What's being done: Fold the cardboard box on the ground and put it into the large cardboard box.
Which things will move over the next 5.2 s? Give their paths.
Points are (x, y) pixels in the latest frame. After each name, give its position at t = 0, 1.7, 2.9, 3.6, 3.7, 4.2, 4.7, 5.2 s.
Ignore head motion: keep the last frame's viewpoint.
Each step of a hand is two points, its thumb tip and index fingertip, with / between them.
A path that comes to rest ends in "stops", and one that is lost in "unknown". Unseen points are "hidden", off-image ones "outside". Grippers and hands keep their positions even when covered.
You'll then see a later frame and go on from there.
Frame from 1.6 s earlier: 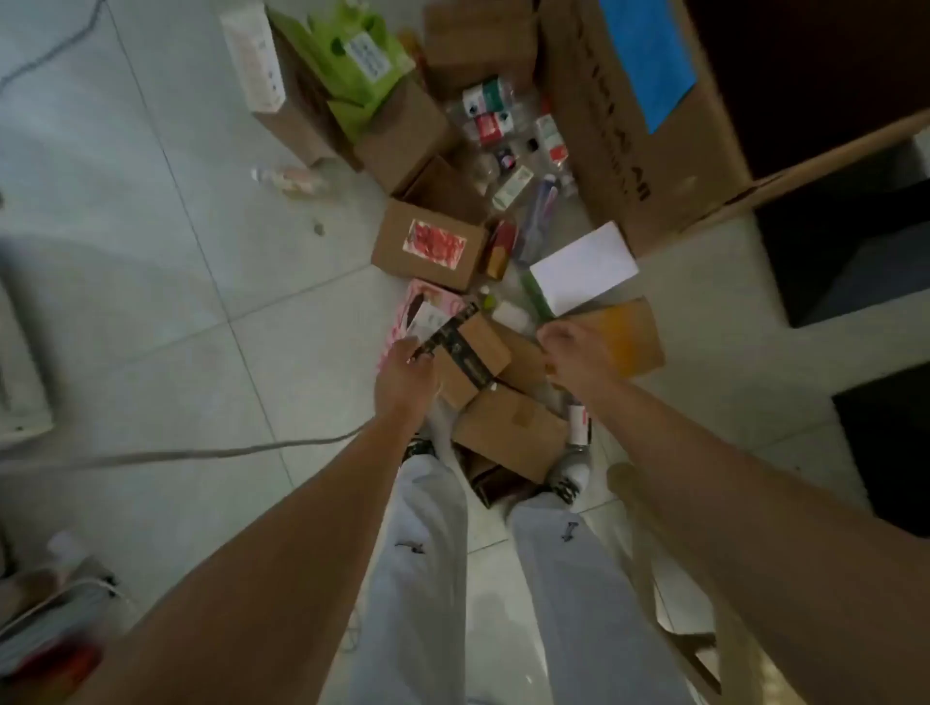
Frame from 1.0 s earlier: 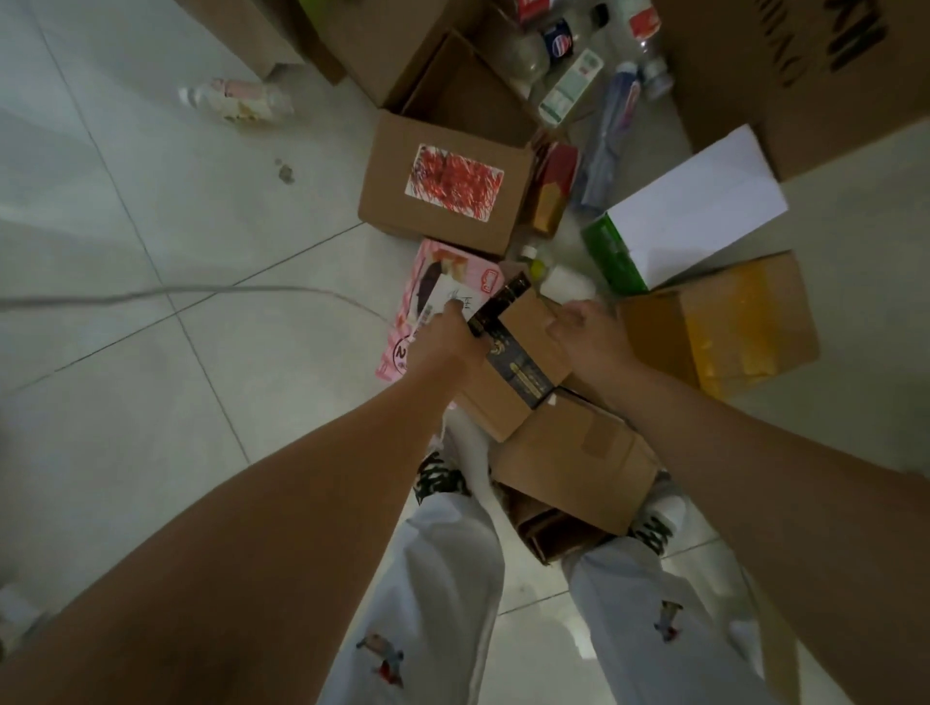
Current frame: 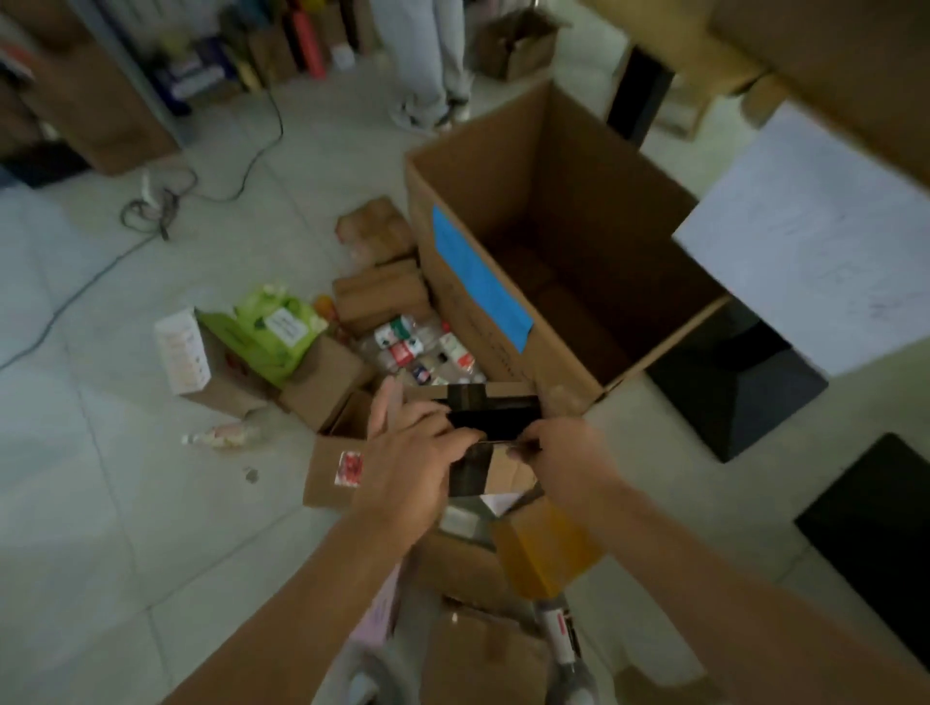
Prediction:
small cardboard box with black tape: (477, 433) hidden hidden hidden hidden hidden hidden (571, 381)
medium open cardboard box with brown tape: (487, 657) (487, 657) (487, 679) (518, 661) (532, 626) (529, 501) (526, 319) (655, 240)
left hand: (445, 454)/(478, 433) (612, 424)/(617, 425) (441, 645)/(443, 654) (449, 612)/(442, 623) (438, 582)/(454, 595) (384, 495)/(411, 476) (410, 219)/(446, 251) (626, 170)/(602, 190)
right hand: (516, 448)/(513, 445) (621, 406)/(623, 418) (546, 655)/(553, 667) (599, 650)/(585, 667) (635, 637)/(611, 656) (671, 538)/(620, 561) (639, 365)/(713, 296) (698, 323)/(700, 326)

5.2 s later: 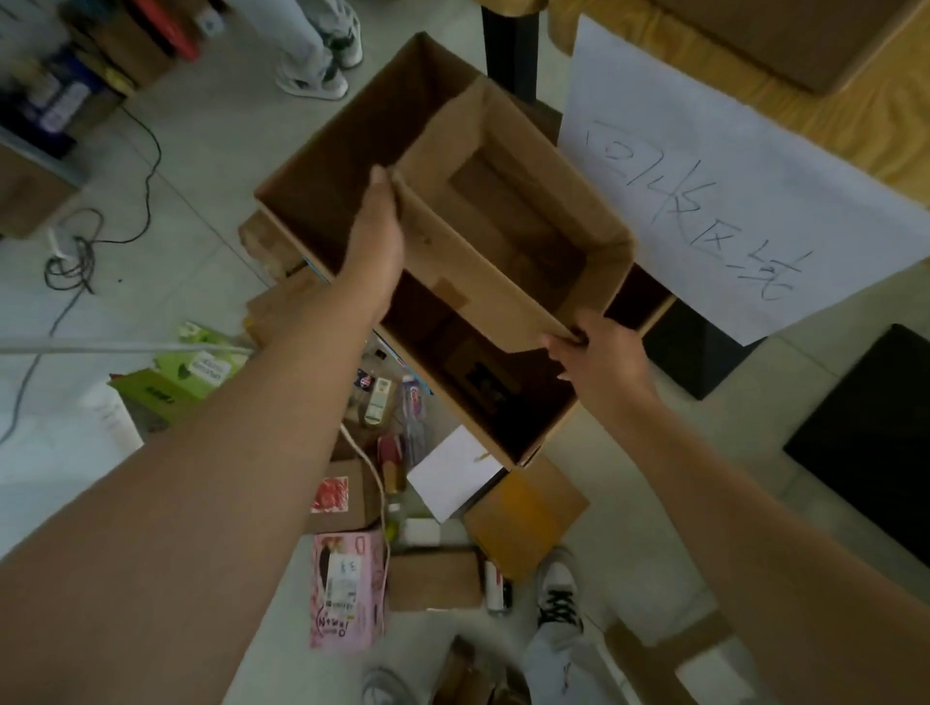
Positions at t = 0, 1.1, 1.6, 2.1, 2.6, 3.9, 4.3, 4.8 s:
medium open cardboard box with brown tape: (509, 218) (508, 322) stops
narrow brown cardboard box: (434, 579) (434, 579) (434, 579) (434, 579) (428, 585) (246, 341) (511, 274) (528, 334)
left hand: (394, 175)/(399, 191) (433, 399)/(400, 370) (398, 702)/(408, 676) (424, 665)/(430, 656) (436, 616)/(441, 607) (216, 419)/(277, 393) (483, 412)/(466, 399) (488, 428)/(483, 412)
right hand: (545, 336)/(552, 336) (507, 354)/(509, 344) (439, 563)/(426, 569) (433, 612)/(441, 599) (418, 581)/(436, 584) (254, 422)/(262, 392) (519, 307)/(528, 288) (551, 362)/(550, 358)

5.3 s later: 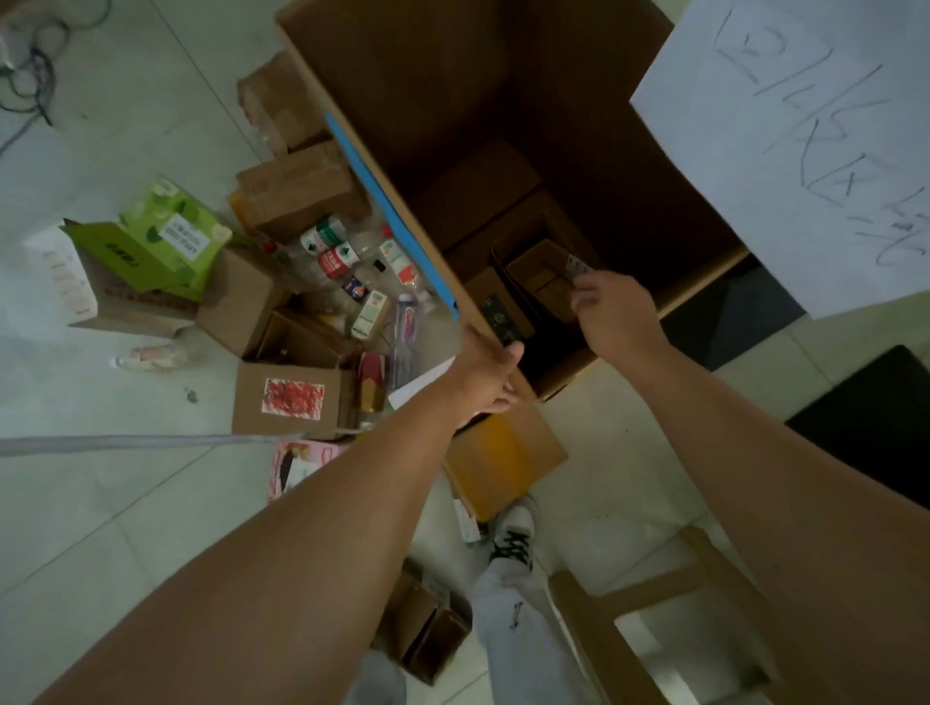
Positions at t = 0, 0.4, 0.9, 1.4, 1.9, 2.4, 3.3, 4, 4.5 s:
cardboard box with yellow tape: (504, 456) (504, 456) (500, 455) (482, 509) (348, 460) (430, 309) (547, 18) (429, 152) (429, 152)
left hand: (516, 352)/(493, 334) (428, 534)/(429, 513) (428, 464)/(433, 475) (401, 488)/(425, 497) (243, 558)/(248, 468) (295, 405)/(276, 322) outside (406, 172)/(394, 124) (340, 391)/(352, 379)
right hand: (580, 291)/(573, 278) (500, 490)/(500, 488) (525, 420)/(551, 411) (506, 449)/(533, 477) (409, 560)/(442, 462) (536, 419)/(682, 252) (604, 103)/(646, 107) (477, 183)/(489, 170) (395, 343)/(378, 339)

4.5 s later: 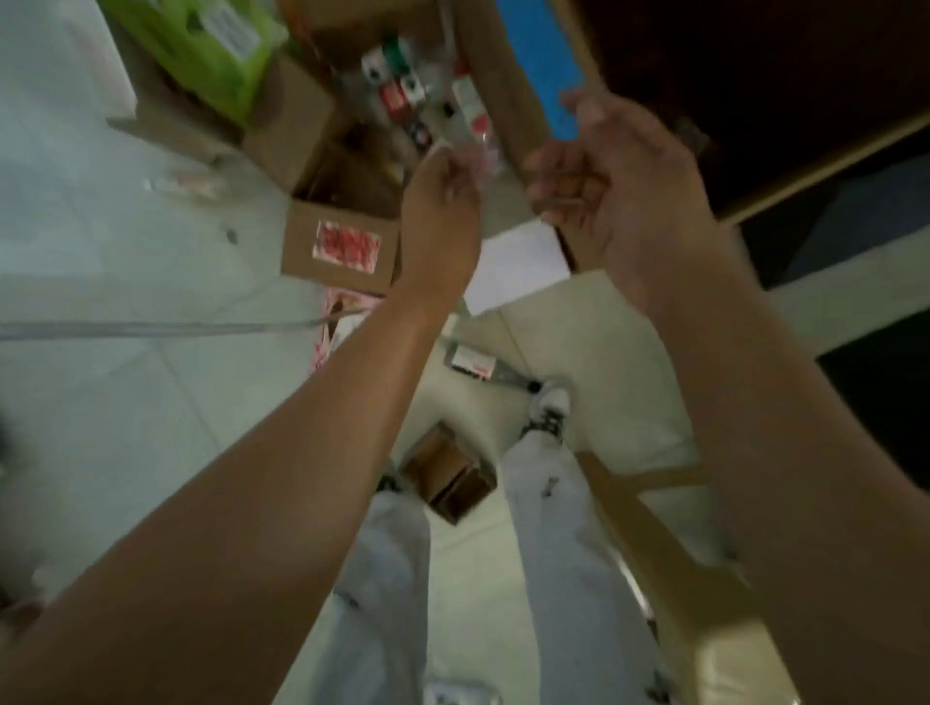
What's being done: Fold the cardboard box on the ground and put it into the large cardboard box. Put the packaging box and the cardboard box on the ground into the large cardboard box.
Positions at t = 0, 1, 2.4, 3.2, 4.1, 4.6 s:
small open cardboard box with divider: (448, 472) (438, 464) (363, 217) outside hidden hidden
left hand: (469, 196)/(488, 182) (385, 439)/(398, 423) (380, 248)/(371, 210) (675, 119)/(632, 103) (677, 72)/(657, 110) (653, 190)/(620, 169)
right hand: (585, 116)/(562, 110) (436, 470)/(446, 467) (444, 240)/(473, 269) outside (690, 16)/outside (594, 56)/(572, 24)

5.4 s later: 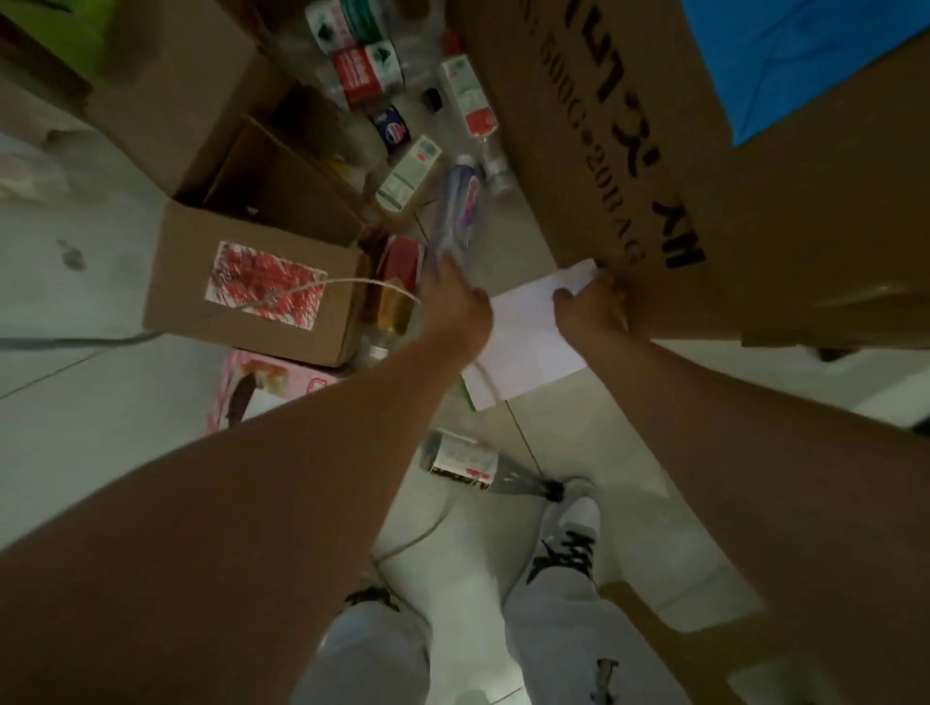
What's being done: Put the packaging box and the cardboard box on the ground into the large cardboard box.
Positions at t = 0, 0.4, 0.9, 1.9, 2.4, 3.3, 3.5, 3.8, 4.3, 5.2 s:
white and green coconut water box: (532, 334) (518, 352) (437, 268) outside outside stops
pink snack box with shipping label: (262, 392) (262, 392) (262, 392) (262, 392) (262, 392) (262, 392) (262, 392) (262, 392) (239, 422) (60, 415)
large cardboard box with blue label: (712, 167) (712, 167) (712, 167) (712, 167) (712, 167) outside outside (787, 14) stops
left hand: (478, 296)/(454, 254) (447, 329)/(456, 345) (127, 331)/(176, 354) unknown
right hand: (561, 290)/(606, 273) (559, 296)/(594, 306) (741, 163)/(764, 244) unknown

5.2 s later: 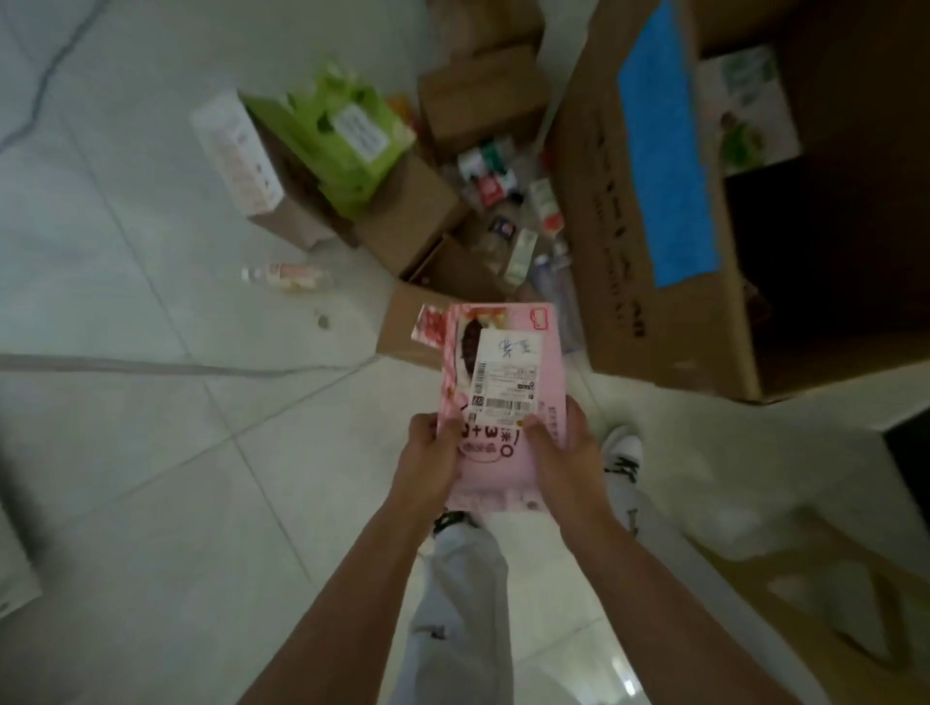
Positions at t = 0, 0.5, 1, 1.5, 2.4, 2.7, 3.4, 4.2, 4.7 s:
pink snack box with shipping label: (503, 404) outside outside (877, 1) (865, 16) hidden hidden hidden hidden
shallow open brown cardboard box: (458, 270) (458, 270) (458, 270) (458, 270) (458, 270) (458, 270) (452, 263) (498, 250) (770, 44)
left hand: (455, 406)/(451, 420) (718, 69)/(689, 80) outside (855, 37)/(814, 23) (490, 254)/(459, 231) (418, 445)/(398, 434) (403, 340)/(402, 336) (483, 295)/(450, 288) (745, 96)/(716, 97)
right hand: (525, 414)/(542, 392) (859, 103)/outside outside (868, 54)/(848, 42) (901, 94)/(850, 73) (594, 259)/(573, 256) (462, 279)/(469, 254) (559, 276)/(563, 271) outside

